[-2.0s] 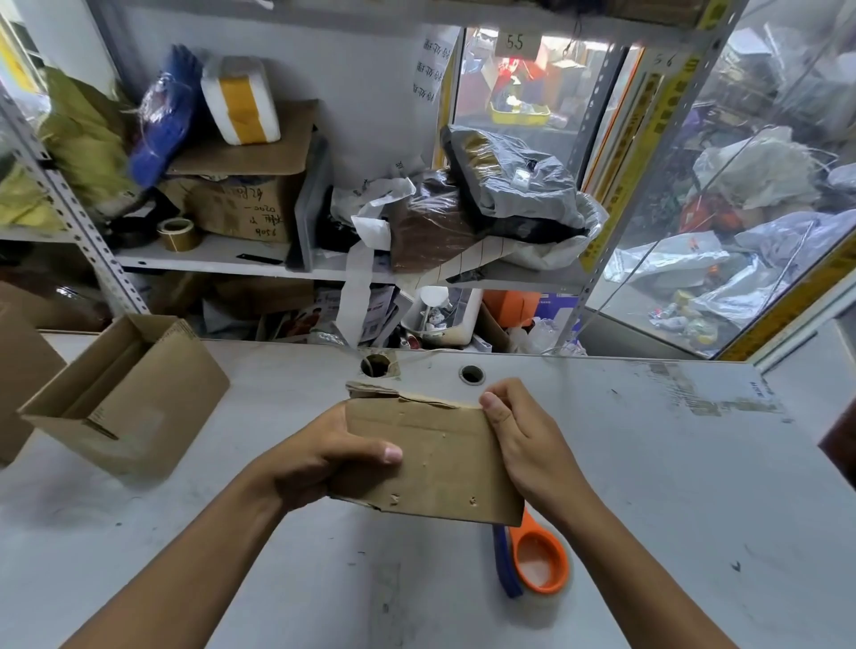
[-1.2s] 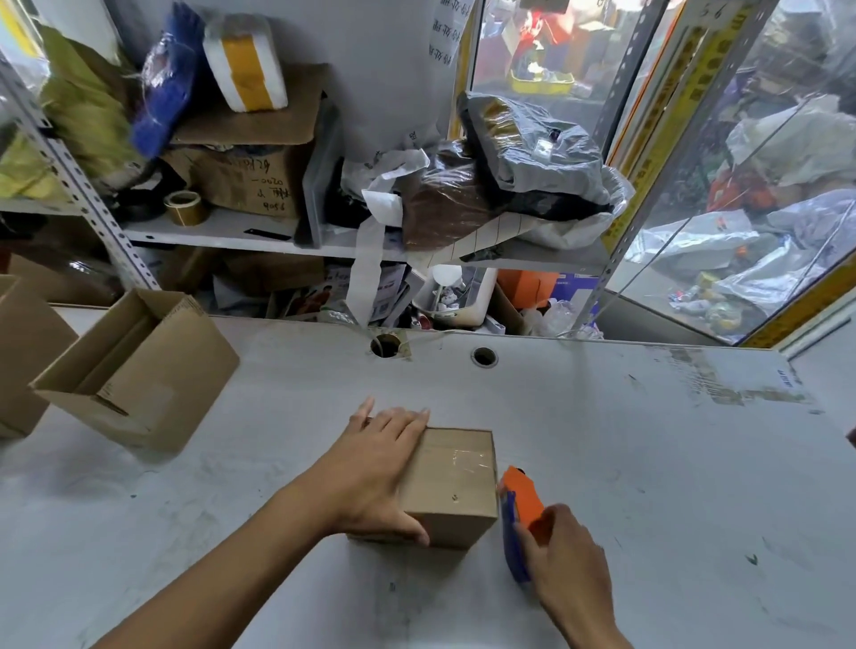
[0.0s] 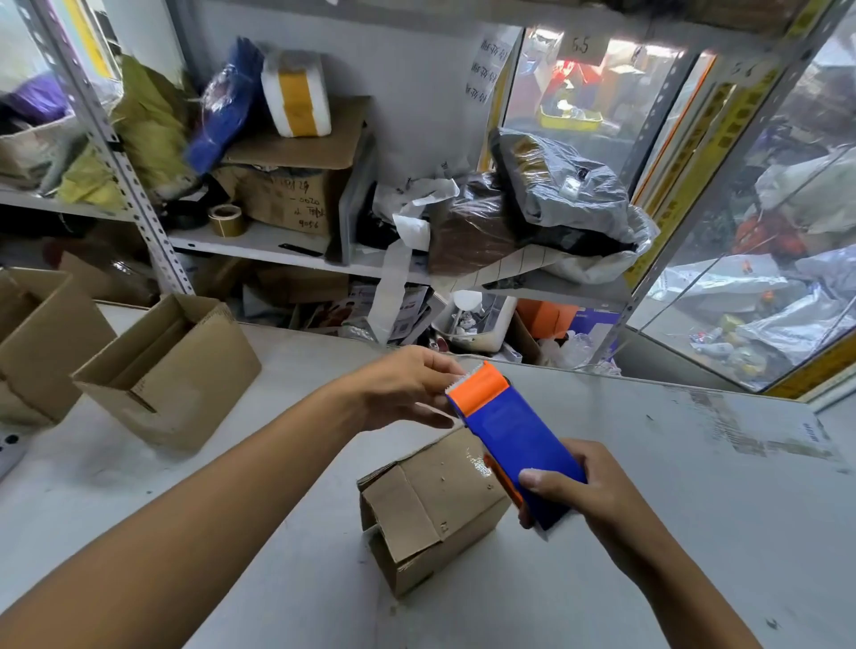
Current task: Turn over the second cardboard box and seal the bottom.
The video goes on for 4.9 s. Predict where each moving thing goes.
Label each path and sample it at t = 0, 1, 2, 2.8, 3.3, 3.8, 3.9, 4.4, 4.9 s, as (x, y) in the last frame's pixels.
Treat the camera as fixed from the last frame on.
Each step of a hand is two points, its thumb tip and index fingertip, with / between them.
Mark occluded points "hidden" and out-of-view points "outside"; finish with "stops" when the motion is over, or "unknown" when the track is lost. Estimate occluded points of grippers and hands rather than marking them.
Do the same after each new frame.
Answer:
small brown cardboard box: (433, 508) (433, 508) (446, 484) (453, 507) (459, 507) (458, 506) (462, 510) (463, 519) (463, 520)
blue and orange tape dispenser: (515, 448) (470, 540) (470, 539) (524, 609) (526, 624) (539, 621) (540, 622) (528, 620) (535, 632)
left hand: (468, 381)/(469, 392) (401, 428)/(402, 436) (457, 524)/(413, 424) (467, 532)/(425, 426) (485, 520)/(454, 432) (486, 519)/(459, 430) (485, 520)/(458, 430) (484, 520)/(465, 428) (484, 524)/(465, 426)
right hand: (520, 470)/(518, 475) (481, 522)/(504, 585) (481, 525)/(502, 570) (516, 569)/(561, 624) (514, 613)/outside (528, 582)/(553, 634) (523, 578)/(552, 622) (508, 560)/(538, 572) (515, 565)/(547, 604)

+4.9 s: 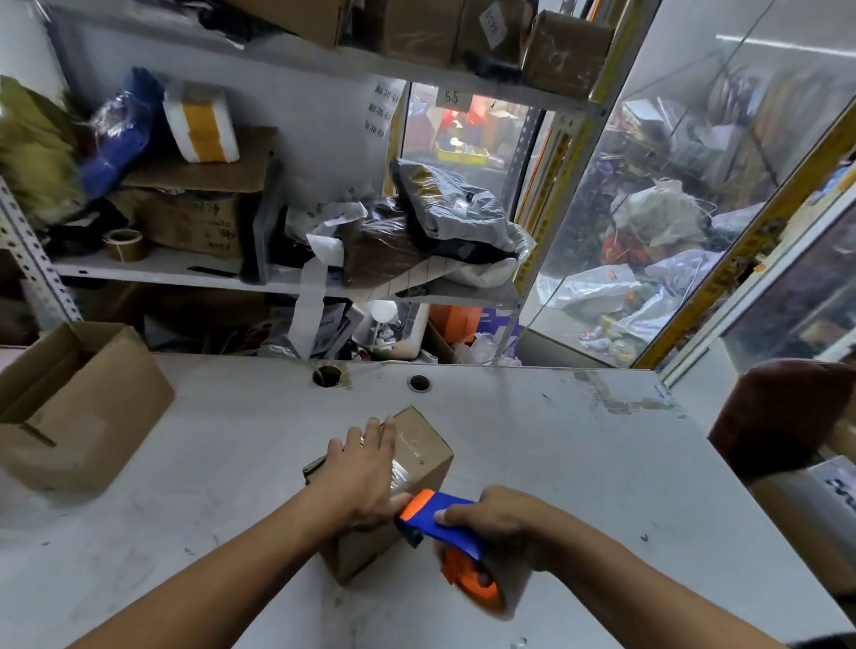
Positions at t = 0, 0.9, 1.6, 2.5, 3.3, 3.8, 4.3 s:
small brown cardboard box: (396, 487) (390, 473) (387, 469) (405, 476) (373, 452) stops
blue and orange tape dispenser: (457, 543) (463, 493) (480, 490) (472, 504) (436, 450) (435, 489) (431, 501)
left hand: (414, 489)/(391, 410) (373, 473)/(336, 431) (358, 461)/(377, 449) (389, 452)/(455, 440) (404, 372)/(408, 387) (377, 444)/(383, 450) (374, 441)/(371, 448)
right hand: (440, 505)/(468, 531) (455, 512)/(467, 507) (375, 454)/(383, 412) (460, 558)/(475, 527) (445, 477)/(438, 484) (449, 519)/(428, 504) (429, 517)/(431, 535)

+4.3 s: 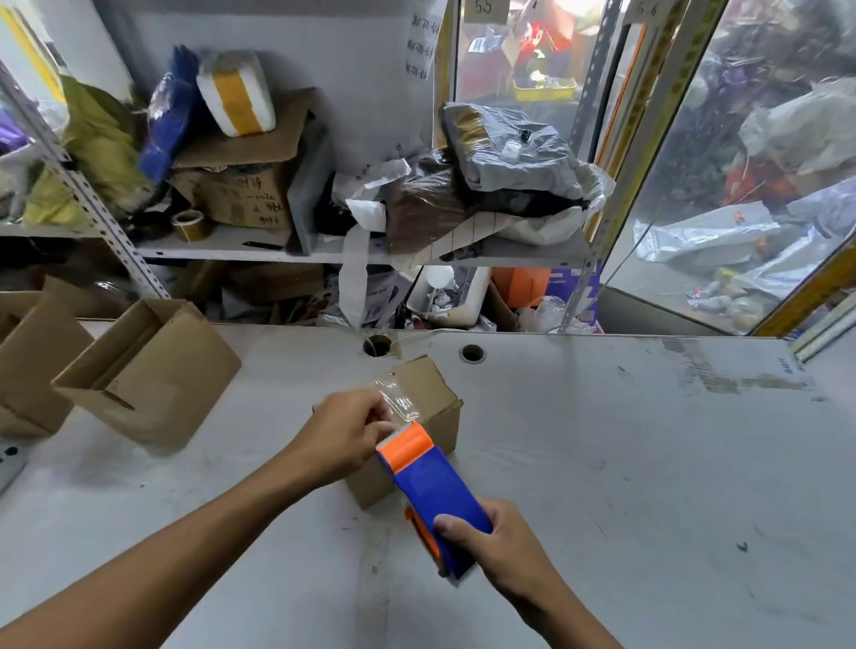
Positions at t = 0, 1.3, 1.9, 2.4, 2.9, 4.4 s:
blue and orange tape dispenser: (433, 498) (433, 508) (441, 520) (426, 501) (450, 517) (482, 473)
left hand: (392, 421)/(386, 429) (374, 414)/(373, 396) (392, 436)/(378, 392) (398, 450)/(380, 401) (397, 457)/(384, 404) (429, 385)/(410, 360)
right hand: (430, 516)/(435, 533) (430, 519)/(435, 541) (440, 533)/(440, 555) (413, 486)/(441, 504) (442, 500)/(465, 511) (476, 355)/(480, 354)

